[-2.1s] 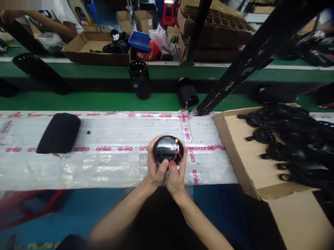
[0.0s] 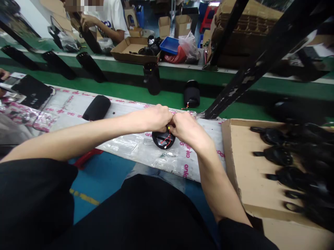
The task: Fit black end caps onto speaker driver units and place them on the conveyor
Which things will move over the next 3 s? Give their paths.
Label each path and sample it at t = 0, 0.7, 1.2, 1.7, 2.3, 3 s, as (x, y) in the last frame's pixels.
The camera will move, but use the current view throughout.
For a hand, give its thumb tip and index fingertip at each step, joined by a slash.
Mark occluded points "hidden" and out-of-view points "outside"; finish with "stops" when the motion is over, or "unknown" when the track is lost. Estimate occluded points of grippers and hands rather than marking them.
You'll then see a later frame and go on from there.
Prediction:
black end cap with loop strap: (276, 155) (276, 155) (276, 155) (282, 158) (205, 155) (195, 146)
left hand: (164, 127)/(162, 128) (154, 131)/(150, 139) (153, 128)/(148, 135) (164, 147)/(161, 125) (172, 141)/(169, 140) (177, 141)/(175, 139)
right hand: (174, 126)/(171, 130) (171, 126)/(167, 132) (166, 125)/(163, 128) (261, 145)/(273, 148) (210, 161)/(207, 160) (196, 145)/(193, 133)

